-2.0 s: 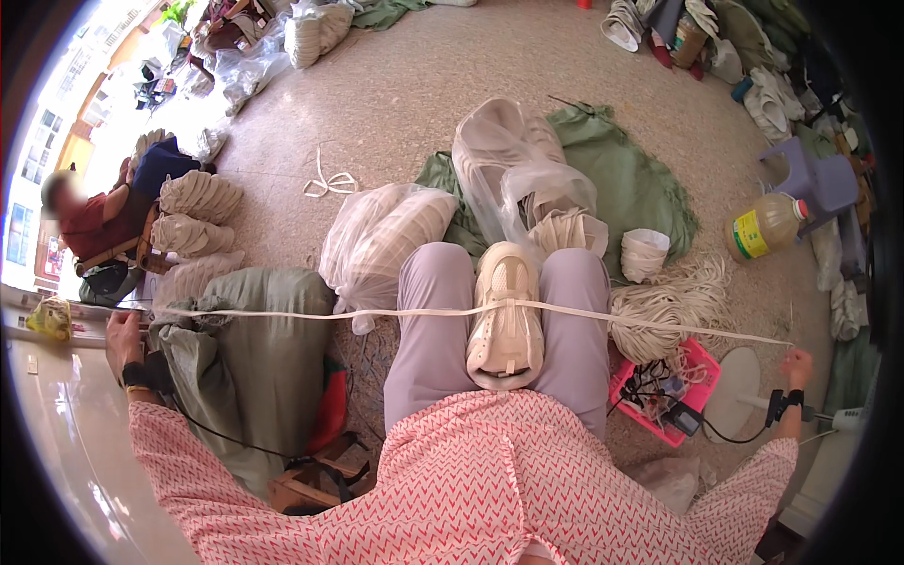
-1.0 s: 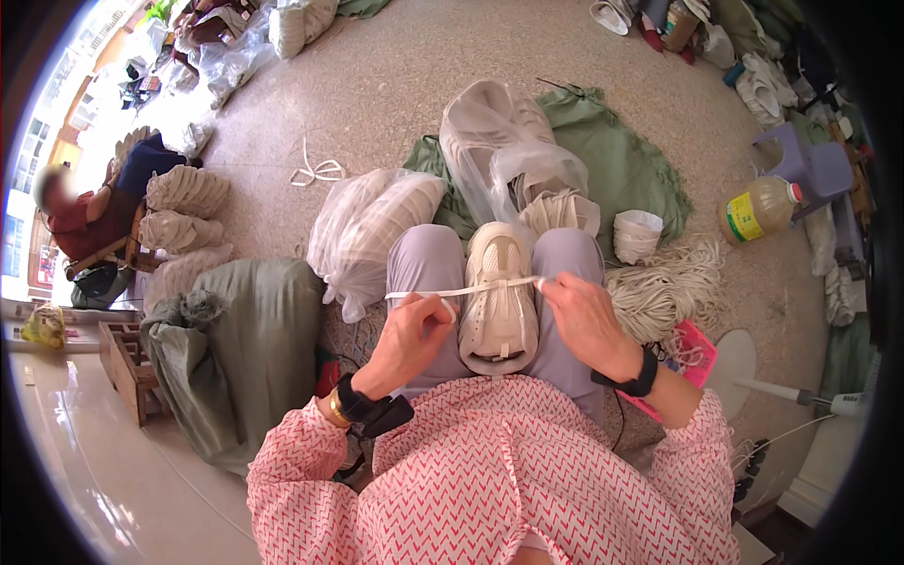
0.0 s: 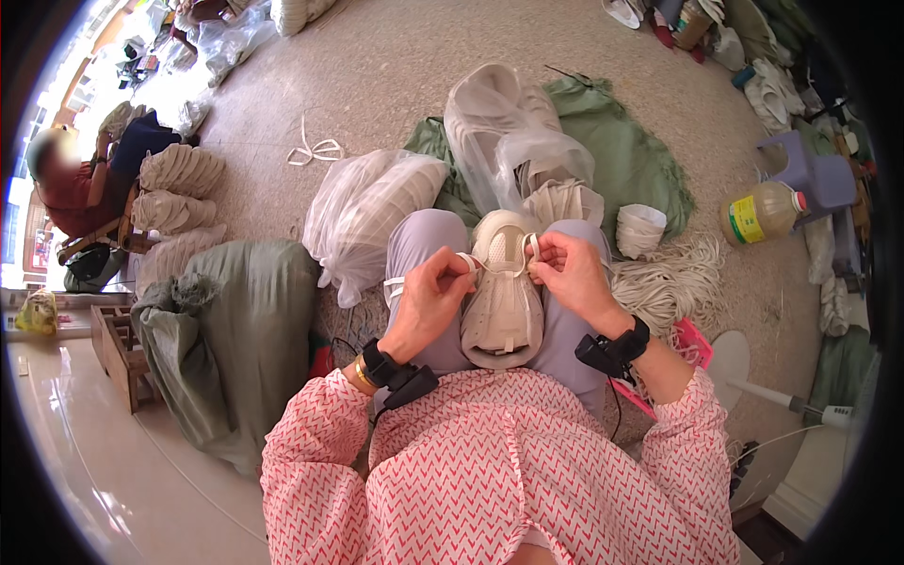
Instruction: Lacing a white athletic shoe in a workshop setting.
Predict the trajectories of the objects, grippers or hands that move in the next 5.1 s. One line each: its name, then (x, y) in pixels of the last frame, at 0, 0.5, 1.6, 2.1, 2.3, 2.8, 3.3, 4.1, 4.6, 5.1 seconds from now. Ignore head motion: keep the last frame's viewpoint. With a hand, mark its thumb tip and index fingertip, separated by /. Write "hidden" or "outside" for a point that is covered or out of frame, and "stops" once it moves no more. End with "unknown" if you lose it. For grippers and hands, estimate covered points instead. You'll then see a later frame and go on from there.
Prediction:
left hand: (467, 276)/(462, 275) (476, 271)/(469, 271) (484, 268)/(479, 263) (483, 263)/(473, 258) (483, 265)/(478, 260) (484, 267)/(479, 262) (507, 287)/(485, 267) (513, 282)/(489, 262) (514, 280)/(487, 261) (503, 290)/(484, 269)
right hand: (532, 263)/(528, 252) (528, 267)/(529, 260) (528, 267)/(529, 260) (528, 266)/(541, 262) (528, 268)/(537, 263) (526, 281)/(534, 270) (527, 287)/(527, 269) (532, 280)/(532, 272) (532, 273)/(529, 270) (533, 281)/(529, 277)

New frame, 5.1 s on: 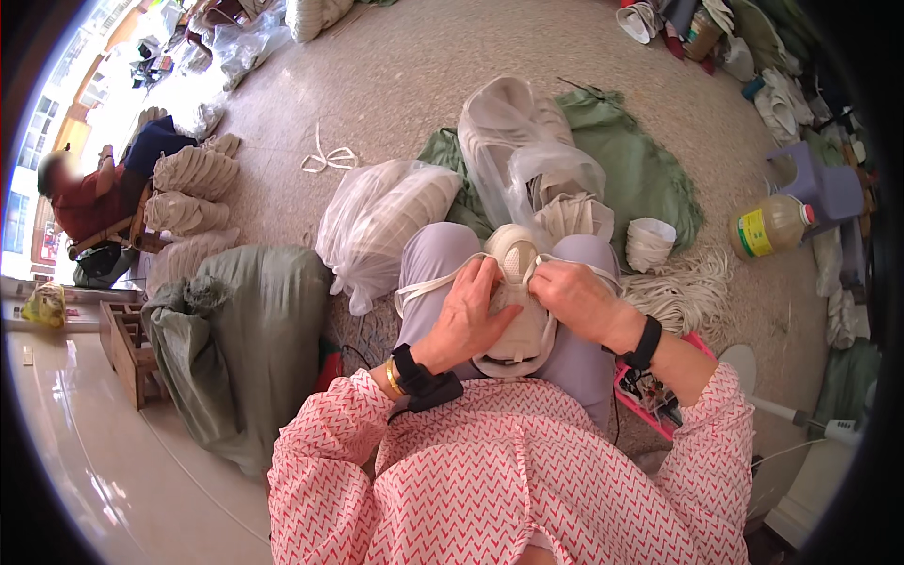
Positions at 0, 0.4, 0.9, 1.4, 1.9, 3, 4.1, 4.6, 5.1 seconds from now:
white shoelace: (517, 285) (517, 283) (512, 284) (508, 272) (511, 276) (512, 271) (504, 272) (517, 280) (530, 309)
left hand: (514, 303)/(497, 281) (508, 306)/(495, 283) (499, 298)/(495, 277) (498, 295)/(500, 275) (497, 300)/(505, 278) (502, 288)/(502, 273) (495, 287)/(493, 280) (496, 283)/(495, 277) (517, 315)/(530, 303)
right hand: (544, 294)/(540, 290) (545, 293)/(541, 289) (522, 321)/(524, 311) (513, 286)/(518, 282) (511, 289)/(518, 284) (520, 293)/(520, 284) (514, 290)/(517, 285) (529, 304)/(534, 298) (551, 337)/(563, 333)

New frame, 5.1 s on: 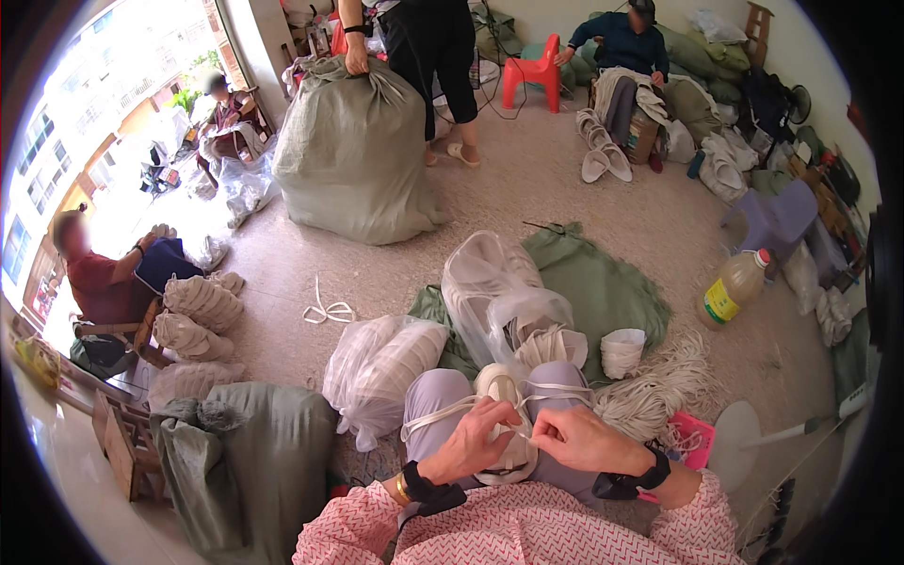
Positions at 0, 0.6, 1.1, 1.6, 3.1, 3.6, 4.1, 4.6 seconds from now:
white shoelace: (514, 424) (514, 396) (508, 398) (506, 400) (514, 381) (514, 419) (502, 412) (493, 412)
left hand: (504, 431)/(514, 419) (505, 404)/(503, 404) (503, 403)/(503, 406) (503, 406)/(503, 409) (492, 396)/(497, 380) (495, 435)/(482, 428) (433, 476)/(420, 472) (346, 430)/(338, 433)
right hand: (534, 441)/(543, 437) (527, 389)/(524, 380) (512, 390)/(508, 387) (512, 406)/(509, 402) unknown

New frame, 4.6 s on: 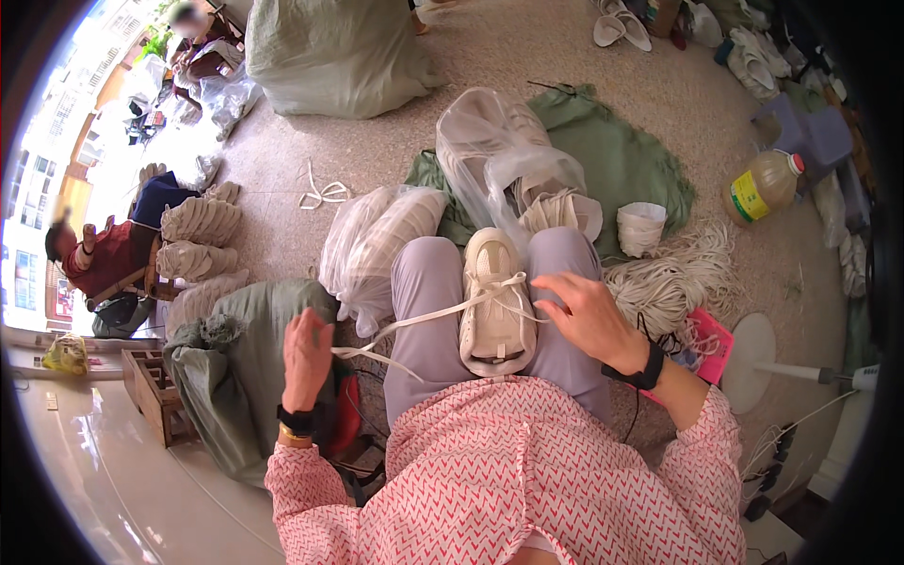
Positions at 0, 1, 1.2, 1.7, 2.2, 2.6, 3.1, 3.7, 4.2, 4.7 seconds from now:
left hand: (332, 321)/(324, 325) (470, 284)/(463, 277) (468, 279)/(460, 272) (472, 283)/(460, 270) (469, 279)/(464, 269) (472, 286)/(472, 277) (483, 304)/(469, 298) (433, 346)/(419, 339) (433, 316)/(423, 314) (434, 333)/(425, 329)
right hand: (542, 307)/(541, 291) (516, 270)/(519, 266) (515, 277)/(518, 270) (519, 267)/(520, 262) (533, 316)/(542, 311) (576, 337)/(585, 338) (534, 287)/(539, 271) (514, 313)/(523, 291) (522, 301)/(527, 298) (555, 329)/(553, 322)

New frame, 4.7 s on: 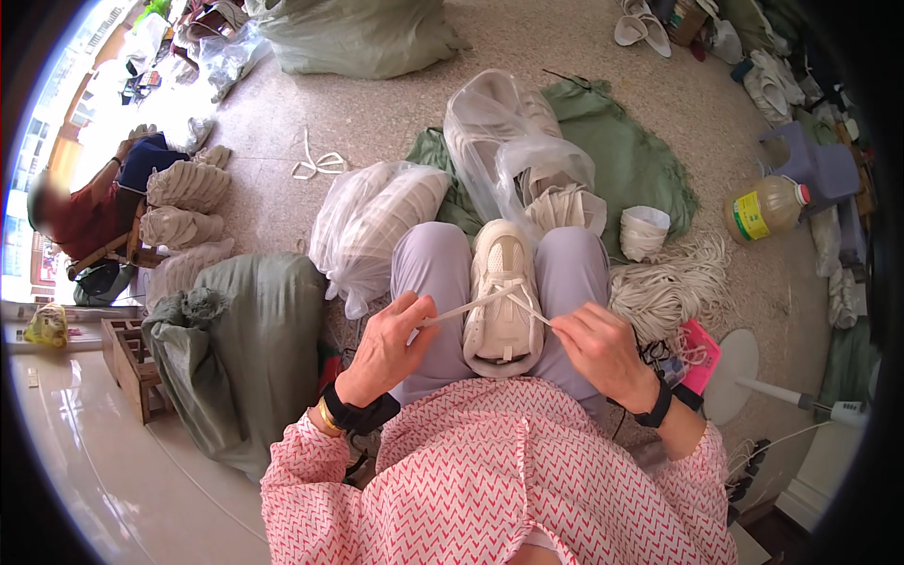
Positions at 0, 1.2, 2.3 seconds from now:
left hand: (436, 327)/(427, 322) (229, 300)/(225, 301) (158, 310)/(156, 307)
right hand: (562, 332)/(561, 325) (727, 303)/(727, 300) (762, 312)/(760, 311)

